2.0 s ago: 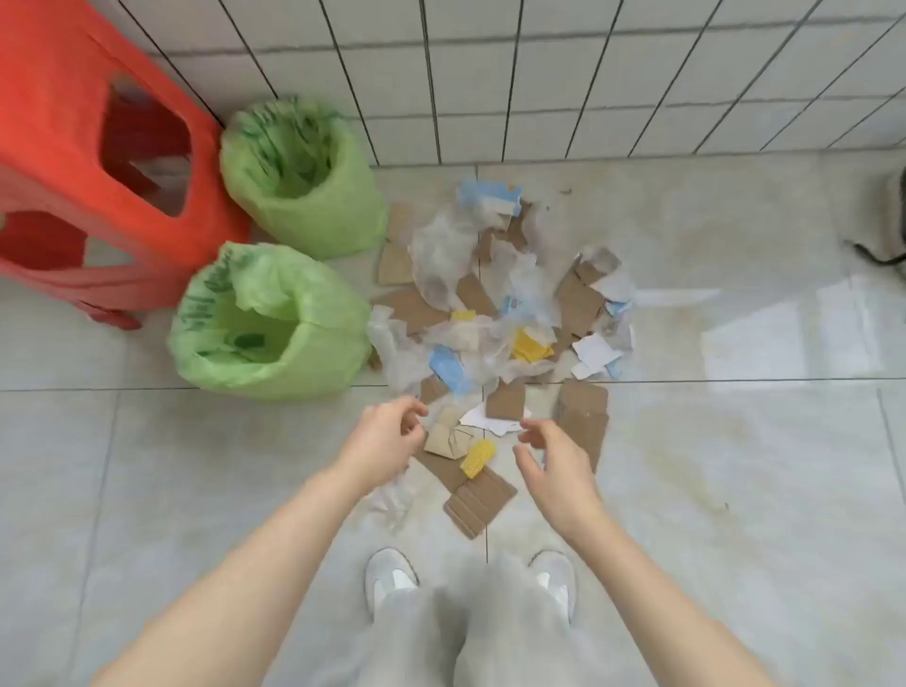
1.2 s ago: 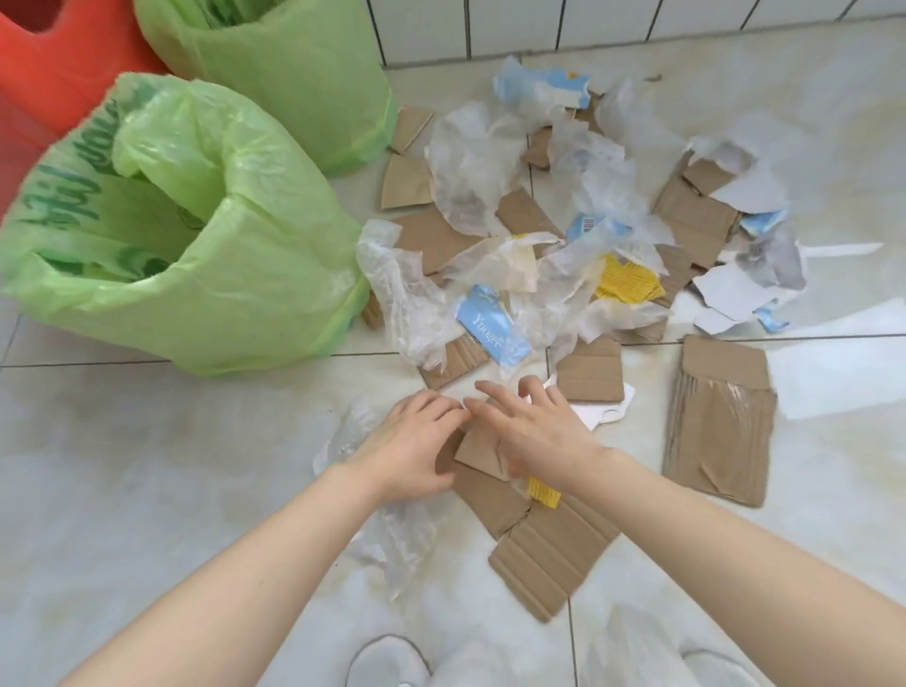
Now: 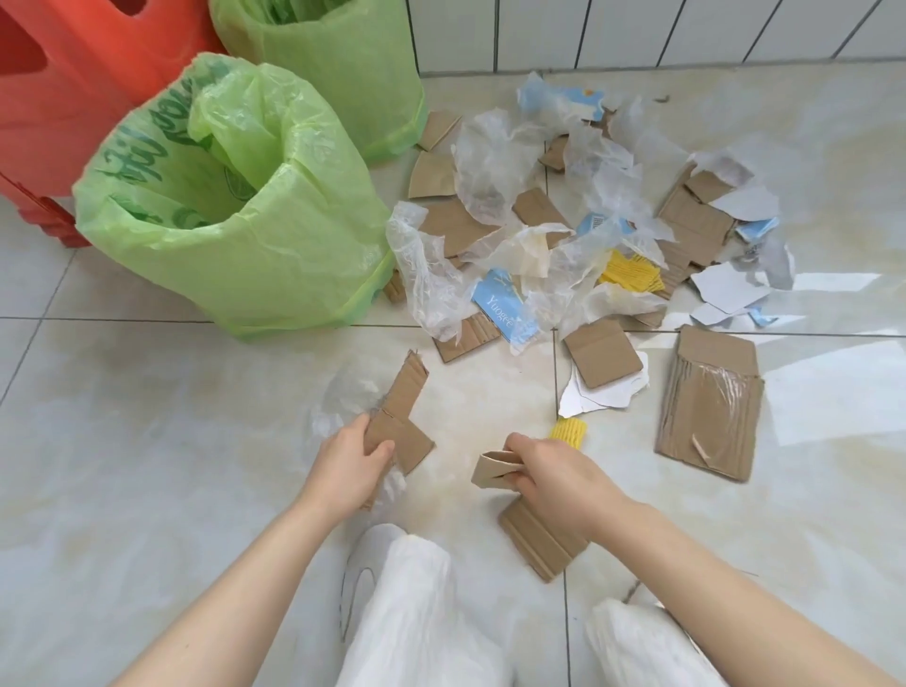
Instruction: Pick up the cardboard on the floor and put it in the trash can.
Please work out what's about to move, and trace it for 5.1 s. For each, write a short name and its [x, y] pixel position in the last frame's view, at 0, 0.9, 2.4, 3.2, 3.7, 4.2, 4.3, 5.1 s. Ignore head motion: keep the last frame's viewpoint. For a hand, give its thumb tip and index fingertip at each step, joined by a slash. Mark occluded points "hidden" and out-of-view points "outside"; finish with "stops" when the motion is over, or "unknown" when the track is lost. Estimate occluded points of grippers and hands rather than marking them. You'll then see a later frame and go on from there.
notched brown cardboard strip: [398, 418] [439, 427] [488, 376] [503, 365] [426, 276] [144, 125] [57, 92] [211, 194]
folded tan cardboard scrap: [498, 469] [569, 493] [624, 395] [594, 377] [563, 339] [339, 141] [265, 90] [256, 213]
creased brown cardboard piece: [541, 538] [541, 538] [615, 422] [592, 392] [542, 344] [295, 152] [223, 105] [229, 169]
left hand: [387, 440]/[384, 445] [411, 456]/[409, 423] [460, 401]/[464, 395] [462, 374]/[470, 358] [418, 320]/[411, 308] [179, 178]/[149, 121] [107, 147]/[68, 90] [198, 176]/[178, 163]
right hand: [516, 469]/[518, 466] [592, 496]/[583, 460] [612, 400]/[627, 382] [595, 377]/[620, 363] [559, 333]/[561, 327] [321, 127]/[322, 105] [244, 74]/[242, 34] [233, 117]/[245, 121]

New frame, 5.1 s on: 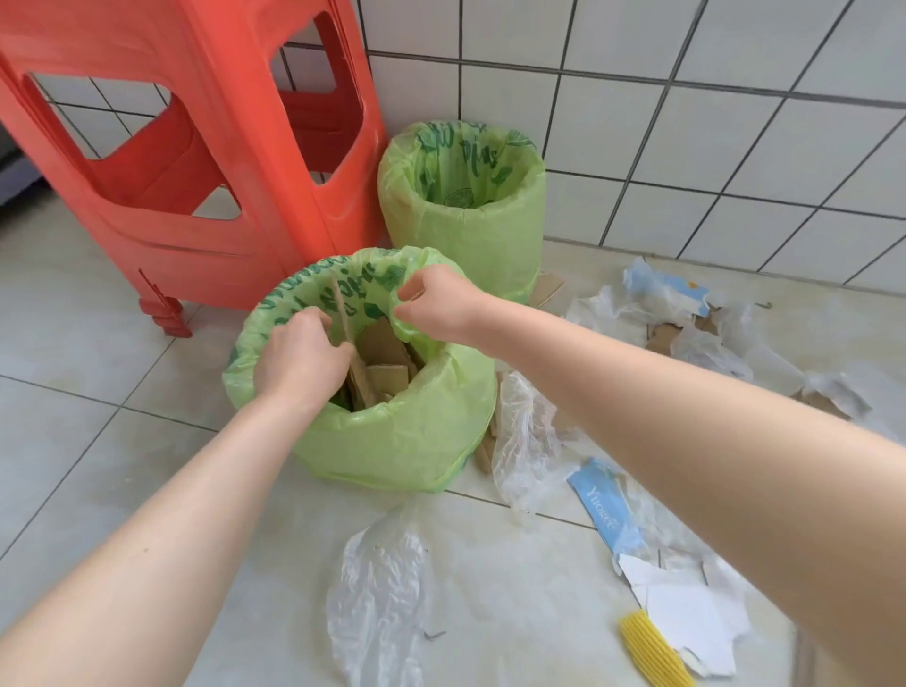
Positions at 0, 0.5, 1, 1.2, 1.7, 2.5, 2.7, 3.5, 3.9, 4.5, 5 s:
notched brown cardboard strip: [354, 361] [384, 355] hidden hidden hidden hidden hidden hidden hidden hidden hidden
large taped cardboard piece: outside outside outside outside outside outside outside outside outside outside [847, 635]
torn white paper piece: [687, 616] [687, 616] [687, 616] [687, 616] [736, 683] outside outside [738, 670] [756, 634] [758, 675] [631, 548]
blue and orange printed carton piece: hidden hidden hidden hidden hidden outside outside outside outside outside [841, 632]
yellow foam net sleeve: [655, 652] [655, 652] [655, 652] [655, 652] outside [723, 680] [704, 677] [657, 602] [663, 572] [642, 636] outside
blue yogurt carton strip: [607, 507] [607, 507] [607, 507] [607, 507] [607, 507] [607, 507] [607, 507] [607, 507] [607, 507] [607, 507] [608, 475]
left hand: [345, 341]/[327, 321] [515, 392]/[519, 379] [644, 659]/[665, 643] outside/[642, 678] outside [742, 686]/[722, 667] [705, 680]/[715, 645] [662, 624]/[663, 601] [668, 624]/[695, 585] [703, 655]/[704, 622] [624, 525]/[615, 489]
right hand: [405, 307]/[406, 302] [625, 424]/[607, 414] [747, 646]/[728, 594] outside/[696, 636] outside/[752, 682] outside outside outside outside outside [890, 637]/[837, 599]

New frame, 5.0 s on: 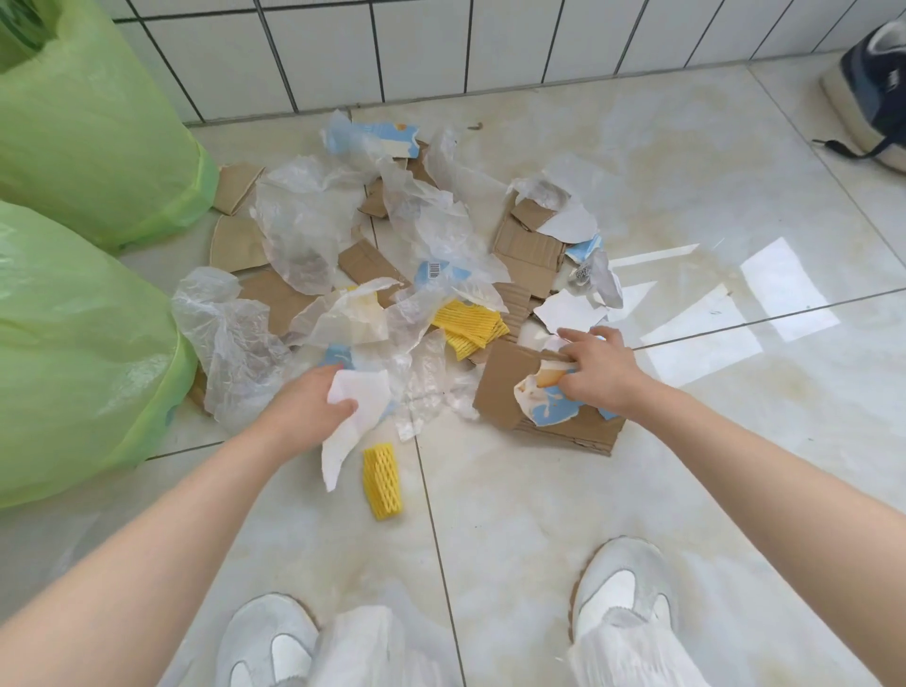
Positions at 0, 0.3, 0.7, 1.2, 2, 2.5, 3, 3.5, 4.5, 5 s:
large taped cardboard piece: [545, 399] [545, 459] [528, 423] [530, 426] [642, 365] [612, 358] [613, 322] [411, 305] outside outside
torn white paper piece: [354, 418] [357, 467] [334, 461] [342, 471] [501, 384] [512, 339] [537, 324] [216, 329] hidden hidden
blue and orange printed carton piece: [549, 398] [551, 459] [540, 427] [532, 423] [645, 365] [616, 354] [621, 318] [411, 288] hidden hidden
blue yogurt carton strip: [337, 357] [367, 477] [351, 507] [353, 518] [439, 433] [452, 387] [366, 399] [211, 422] hidden hidden
white card scrap: [566, 314] [560, 364] [542, 374] hidden hidden hidden hidden hidden hidden hidden
folded yellow foam net: [469, 326] [469, 326] [469, 326] [469, 326] [469, 326] [429, 282] stops
left hand: [354, 398]/[348, 367] [358, 443]/[366, 424] [330, 443]/[324, 438] [339, 455]/[320, 437] [492, 376]/[485, 350] [489, 327]/[475, 314] [518, 330]/[502, 326] [230, 303]/[189, 251] outside [131, 341]/[141, 317]
right hand: [571, 385]/[551, 372] [572, 442]/[551, 430] [565, 420]/[561, 400] [549, 414]/[538, 383] [648, 365]/[657, 366] [619, 355]/[628, 361] [624, 320]/[642, 325] [410, 285]/[419, 266] outside [291, 314]/[286, 299]

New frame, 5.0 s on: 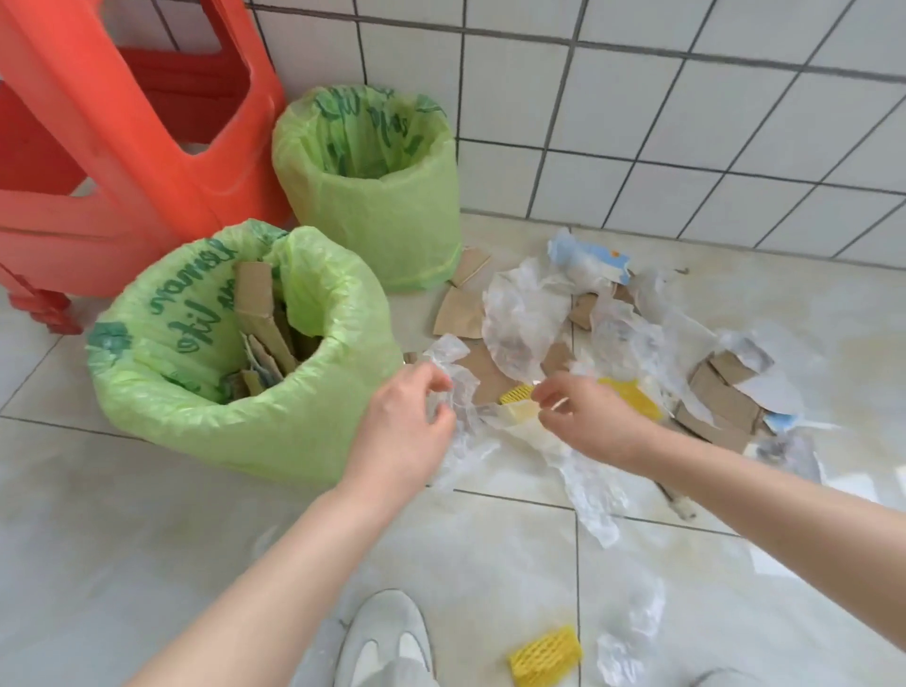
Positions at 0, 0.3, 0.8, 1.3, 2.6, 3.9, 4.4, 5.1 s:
wide brown cardboard panels: [488, 374] [488, 374] [488, 374] [488, 374] [490, 467] [476, 485] [482, 475] [473, 448]
long narrow cardboard strip: [586, 380] [586, 380] [586, 380] [586, 380] [577, 425] [667, 560] [668, 553] [625, 482]
ragged corrugated cardboard piece: hidden [684, 459] [684, 459] [684, 459] [684, 459] [645, 493] [633, 488] [646, 464]
clear plastic wrap with yellow foam: [524, 414] [526, 422] [535, 585] stops
left hand: [440, 401]/[449, 383] [489, 476]/[483, 431] [537, 526]/[510, 548] [543, 489]/[529, 488] [492, 444]/[477, 423] [472, 482]/[465, 466] [475, 473]/[461, 459] [456, 454]/[447, 440]
right hand: [544, 413]/[532, 395] [568, 496]/[548, 444] [627, 503]/[613, 488] [581, 518]/[562, 488] [603, 458]/[600, 448] [699, 532]/[694, 527] [684, 494]/[616, 466] [676, 461]/[662, 448]

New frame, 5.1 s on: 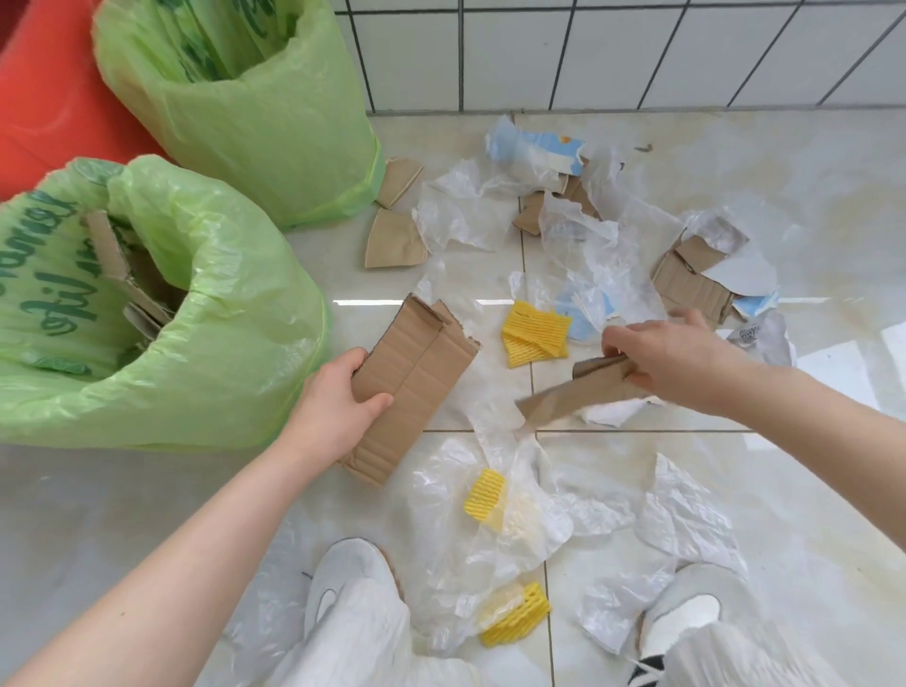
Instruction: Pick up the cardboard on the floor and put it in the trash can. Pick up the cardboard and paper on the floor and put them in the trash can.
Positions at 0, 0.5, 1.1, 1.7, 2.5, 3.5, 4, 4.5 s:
wide brown cardboard panels: [409, 385] [228, 273] outside [101, 282] [101, 282] hidden hidden hidden
long narrow cardboard strip: [578, 394] [435, 239] [45, 140] [135, 287] [135, 287] hidden hidden hidden
ragged corrugated cardboard piece: [602, 371] [450, 342] [37, 246] hidden hidden hidden hidden hidden
blue carton scrap with barcode: [583, 313] [583, 313] [583, 313] [583, 313] [583, 313] [583, 313] [585, 301] [578, 387]
white card scrap: [616, 411] [616, 411] [616, 411] [616, 411] [616, 411] [616, 411] [614, 402] [641, 417]
left hand: [388, 395]/[375, 382] [216, 301]/[155, 242] outside [43, 290]/[51, 266] [460, 377]/[473, 356] [509, 369]/[491, 318] [590, 360]/[605, 315] [549, 405]/[563, 370]
right hand: [629, 365]/[613, 353] [464, 275]/[467, 267] [49, 153]/[72, 155] [129, 250]/[136, 239] [614, 351]/[625, 306] [662, 357]/[664, 307] [659, 444]/[619, 389] [657, 425]/[661, 399]

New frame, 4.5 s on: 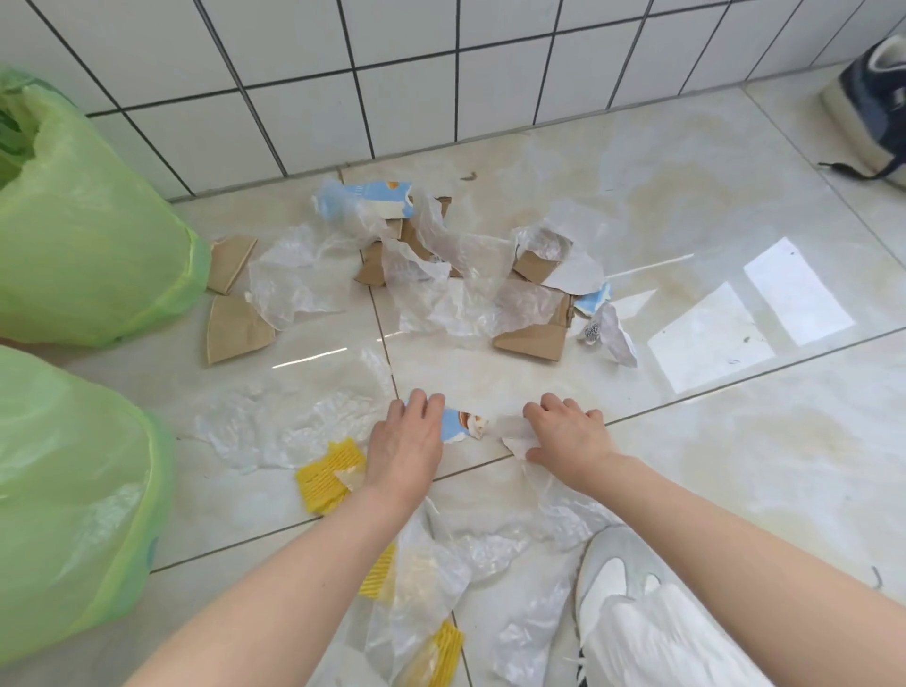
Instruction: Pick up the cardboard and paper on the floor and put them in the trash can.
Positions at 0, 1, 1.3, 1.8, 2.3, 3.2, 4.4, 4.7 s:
blue carton scrap with barcode: [456, 425] [566, 370] [512, 378] [509, 412] [418, 361] [484, 432] [492, 401] [518, 321]
white card scrap: [521, 436] [604, 348] [602, 351] [570, 322] [497, 292] [483, 342] [628, 332] [662, 335]
folded brown cardboard rectangle: [535, 330] [535, 330] [534, 312] [513, 426] [490, 418] [502, 425] [506, 408] [542, 316]
white paper with brown cardboard scrap: [562, 271] [562, 271] [562, 271] [562, 271] [562, 271] [528, 355] [589, 355] [620, 354]
left hand: [429, 454]/[434, 415] [560, 364]/[551, 365] [512, 341]/[515, 327] [494, 399]/[496, 404] [412, 351]/[405, 341] [477, 407]/[476, 402] [496, 384]/[486, 369] [532, 303]/[528, 288]
right hand: [531, 444]/[531, 416] [617, 339]/[623, 345] [613, 349]/[627, 320] [581, 330]/[587, 337] [506, 286]/[508, 290] [471, 359]/[490, 344] [606, 316]/[622, 313] [646, 321]/[660, 315]

